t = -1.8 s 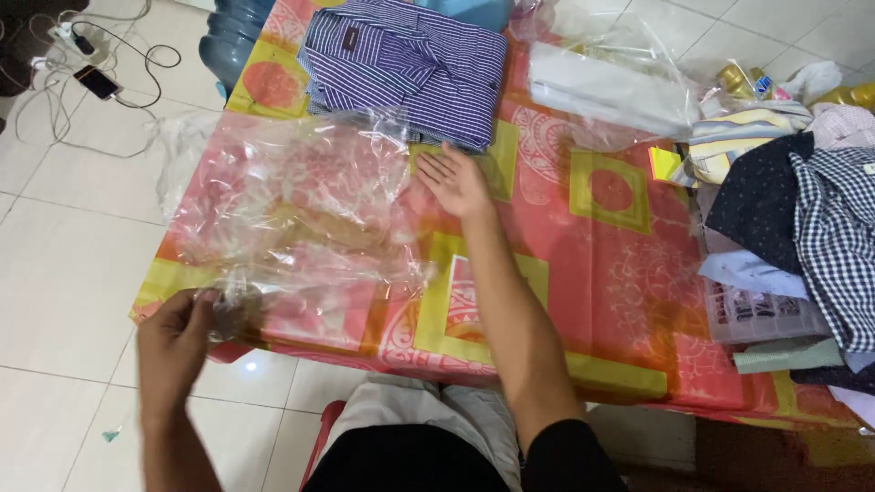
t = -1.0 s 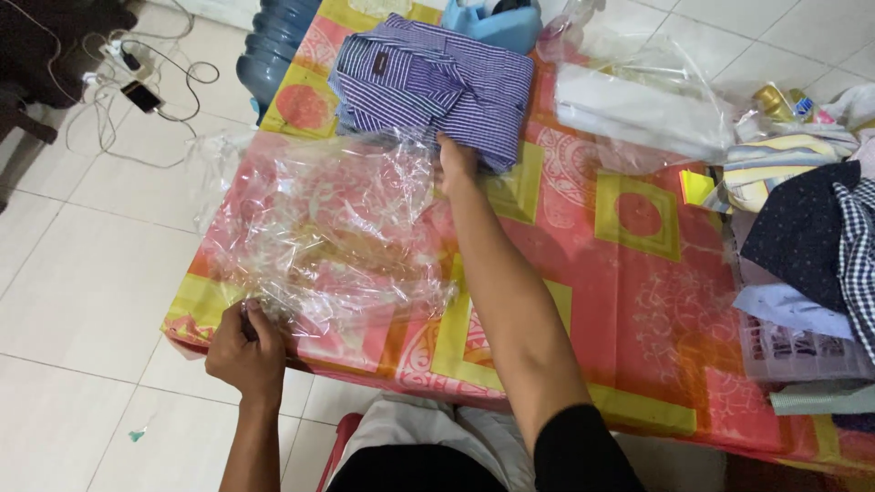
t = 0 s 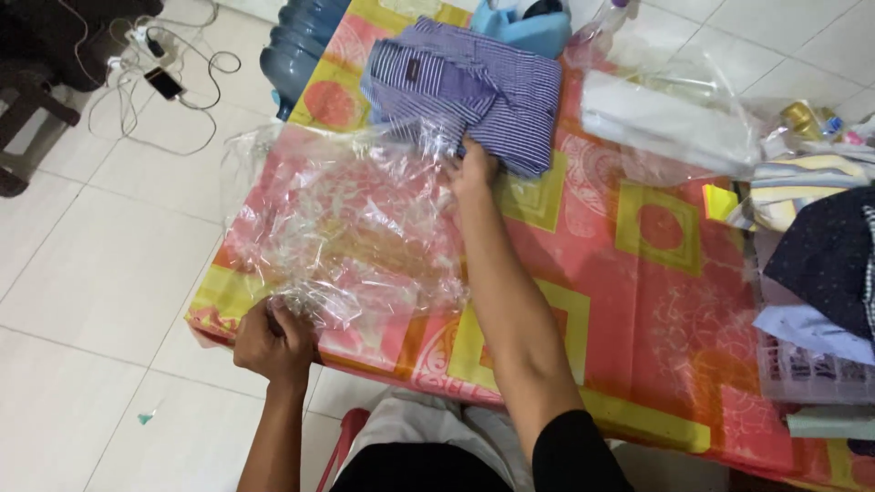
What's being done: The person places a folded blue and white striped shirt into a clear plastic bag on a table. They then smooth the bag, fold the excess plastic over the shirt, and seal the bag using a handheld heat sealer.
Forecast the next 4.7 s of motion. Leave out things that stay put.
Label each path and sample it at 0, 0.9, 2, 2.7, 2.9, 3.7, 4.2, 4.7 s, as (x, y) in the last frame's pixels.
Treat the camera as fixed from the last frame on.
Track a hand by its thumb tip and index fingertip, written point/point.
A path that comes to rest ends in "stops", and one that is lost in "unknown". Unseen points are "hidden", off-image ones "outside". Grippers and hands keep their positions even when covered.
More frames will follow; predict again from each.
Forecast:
stack of folded striped shirts: (465, 93) (616, 296) (617, 303) (615, 320) (583, 329) (496, 329) stops
clear plastic bag: (349, 221) (358, 204) (397, 185) (397, 185) (397, 185) (367, 164) (357, 150) (426, 148)
left hand: (274, 300)/(276, 301) (311, 266)/(292, 261) (358, 300)/(336, 210) (584, 311)/(563, 296) (554, 335)/(527, 300) (346, 253)/(286, 224) (306, 184)/(289, 194) (342, 234)/(340, 231)
right hand: (465, 128)/(467, 141) (689, 325)/(680, 309) (662, 327)/(671, 304) (649, 328)/(662, 316) (620, 327)/(630, 306) (510, 208)/(523, 172) (434, 212)/(440, 154) (543, 135)/(546, 130)

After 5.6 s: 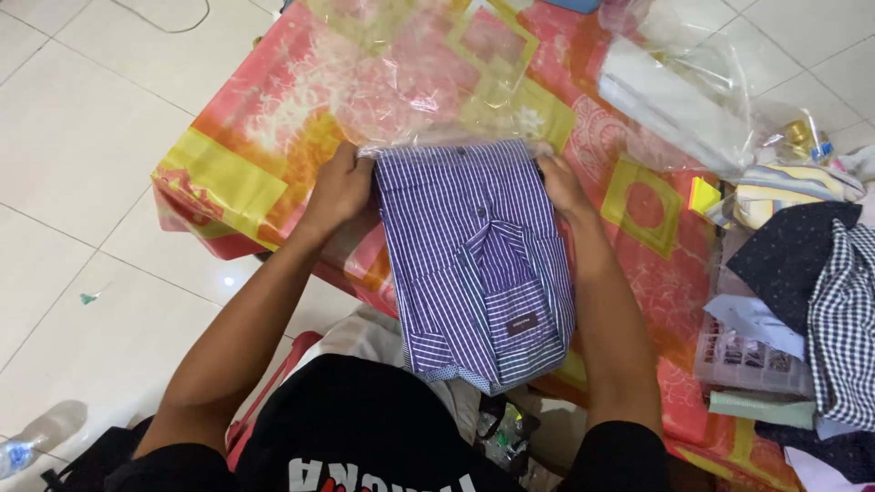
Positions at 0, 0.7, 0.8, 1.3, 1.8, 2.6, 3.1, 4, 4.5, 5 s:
stack of folded striped shirts: (473, 260) (479, 257) (479, 255) (477, 256) (477, 256) (466, 227) (459, 102) (501, 181) (506, 182) (501, 162)
clear plastic bag: (431, 79) (443, 72) (443, 72) (456, 96) (463, 112) (482, 99) (467, 35) (517, 149) (521, 161) (511, 147)
left hand: (377, 152)/(367, 161) (406, 154)/(395, 155) (412, 163)/(403, 169) (353, 167)/(346, 169) (383, 197)/(378, 205) (420, 211)/(404, 209) (386, 98)/(381, 90) (407, 211)/(386, 212) (423, 263)/(413, 185) (430, 234)/(405, 185)
right hand: (533, 150)/(519, 162) (520, 187)/(538, 150) (522, 187)/(539, 151) (567, 177)/(553, 178) (548, 202)/(544, 198) (505, 233)/(539, 197) (533, 117)/(538, 123) (606, 223)/(608, 229) (521, 315)/(563, 232) (526, 256)/(568, 221)

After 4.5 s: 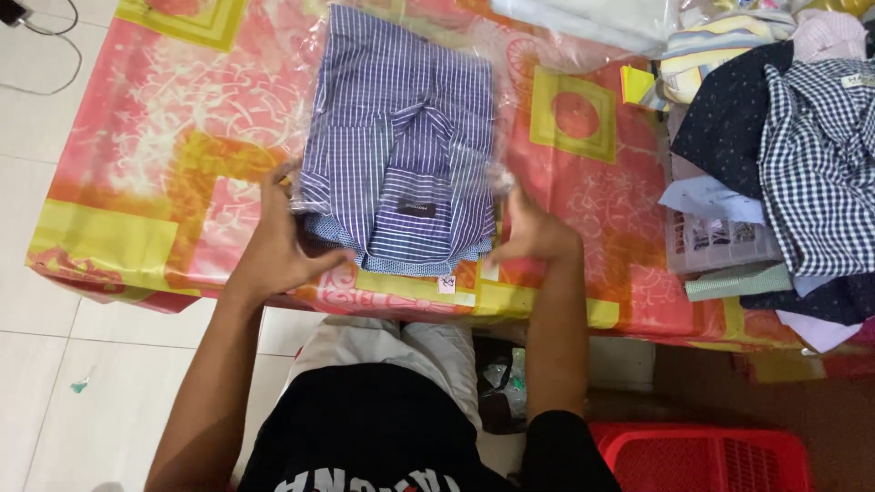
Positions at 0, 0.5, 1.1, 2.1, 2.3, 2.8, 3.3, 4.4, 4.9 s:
stack of folded striped shirts: (403, 144) (398, 122) (389, 89) (401, 123) (379, 89) (369, 44) (384, 110) (397, 106) (388, 94)
clear plastic bag: (406, 116) (399, 103) (394, 118) (412, 158) (404, 120) (404, 59) (415, 124) (430, 127) (427, 126)
left hand: (348, 256)/(305, 180) (356, 222)/(309, 181) (265, 243)/(241, 257) (358, 155)/(317, 108) (371, 189)/(340, 144) (270, 122)/(256, 82) (293, 235)/(285, 217) (375, 212)/(377, 141) (320, 250)/(317, 182)
right hand: (472, 272)/(492, 172) (465, 209)/(494, 159) (538, 225)/(545, 213) (407, 272)/(417, 211) (438, 200)/(437, 168) (466, 180)/(469, 154) (466, 251)/(483, 230) (460, 210)/(508, 156) (519, 241)/(519, 199)

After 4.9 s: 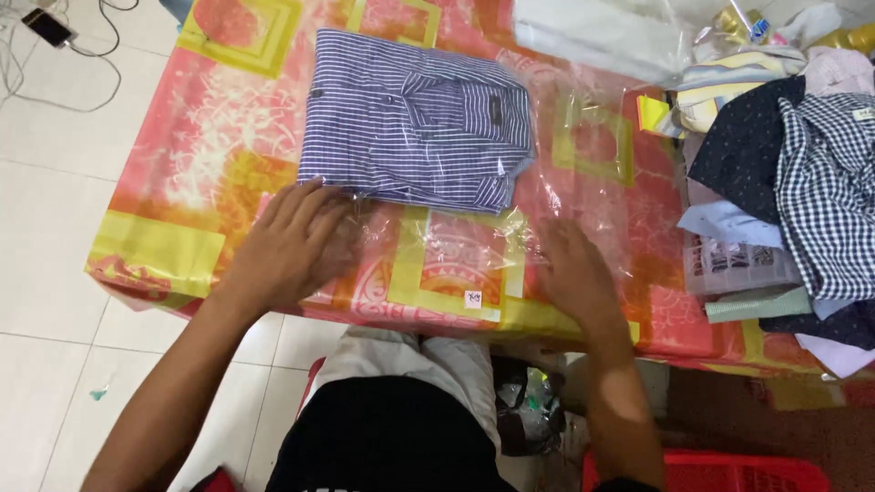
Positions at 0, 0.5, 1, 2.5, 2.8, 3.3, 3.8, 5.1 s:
stack of folded striped shirts: (417, 123) (417, 123) (417, 123) (417, 123) (417, 123) (450, 248) (445, 210) (409, 112)
clear plastic bag: (458, 157) (458, 163) (461, 161) (466, 149) (467, 160) (487, 252) (479, 182) (443, 154)
left hand: (352, 270)/(352, 206) (280, 248)/(286, 244) (293, 246)/(276, 217) (303, 275)/(285, 223) (297, 253)/(311, 239) (189, 256)/(252, 217) (321, 33)/(309, 22) (306, 255)/(317, 198)
right hand: (539, 265)/(540, 225) (678, 275)/(678, 254) (638, 263)/(644, 258) (493, 269)/(494, 236) (573, 266)/(561, 255) (811, 271)/(776, 255) (637, 92)/(626, 80) (506, 262)/(525, 213)

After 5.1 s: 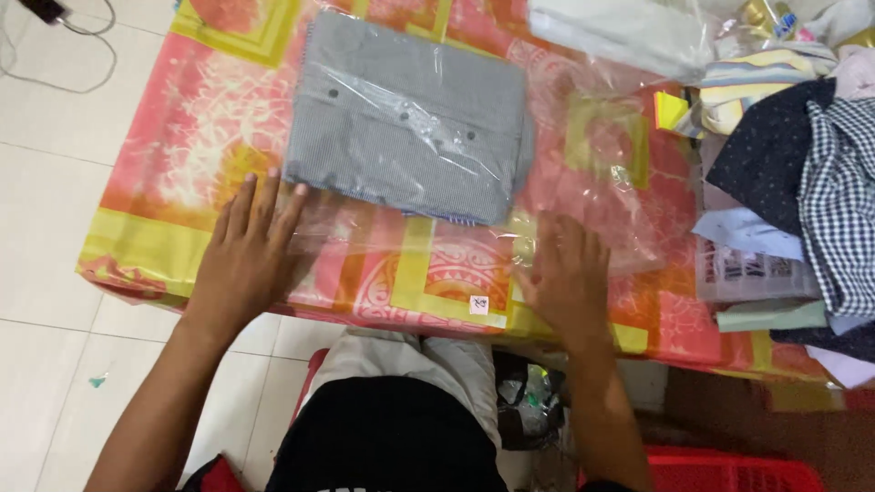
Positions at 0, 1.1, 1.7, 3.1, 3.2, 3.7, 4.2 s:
clear plastic bag: (451, 148) (439, 106) (439, 110) (439, 153) (442, 151) (437, 151) (506, 174)
left hand: (305, 251)/(317, 192) (284, 206)/(300, 180) (251, 184)/(243, 160) (230, 238)/(226, 212) (229, 242)/(220, 207) (295, 141)/(295, 118) (593, 90)/(600, 70)
right hand: (514, 263)/(536, 213) (580, 236)/(575, 235) (630, 219)/(635, 218) (657, 274)/(667, 279) (658, 275)/(671, 281) (628, 272)/(642, 269) (632, 271)/(631, 278)

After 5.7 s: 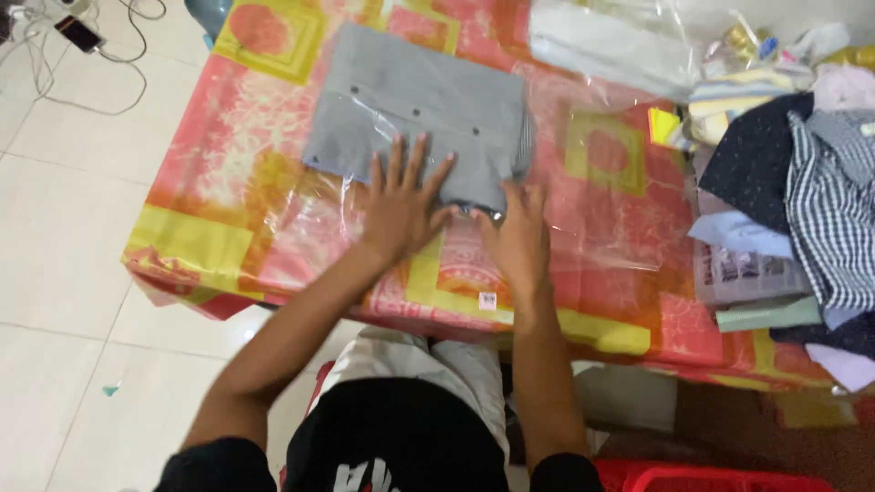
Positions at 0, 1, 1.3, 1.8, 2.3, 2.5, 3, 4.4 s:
stack of folded striped shirts: (418, 120) (419, 89) stops
clear plastic bag: (458, 150) (448, 128) (455, 131) (456, 120) (461, 104) (460, 106) (458, 108) (468, 123)
left hand: (457, 209)/(452, 155) (349, 268)/(342, 216) (429, 236)/(421, 163) (435, 227)/(422, 161) (408, 187)/(415, 140) (394, 180)/(397, 143) (389, 203)/(393, 153) (375, 216)/(380, 161)
right hand: (479, 218)/(502, 184) (514, 256)/(545, 216) (448, 235)/(454, 171) (457, 203)/(451, 166) (463, 183)/(454, 154) (456, 192)/(455, 154) (472, 191)/(459, 155) (508, 201)/(499, 164)

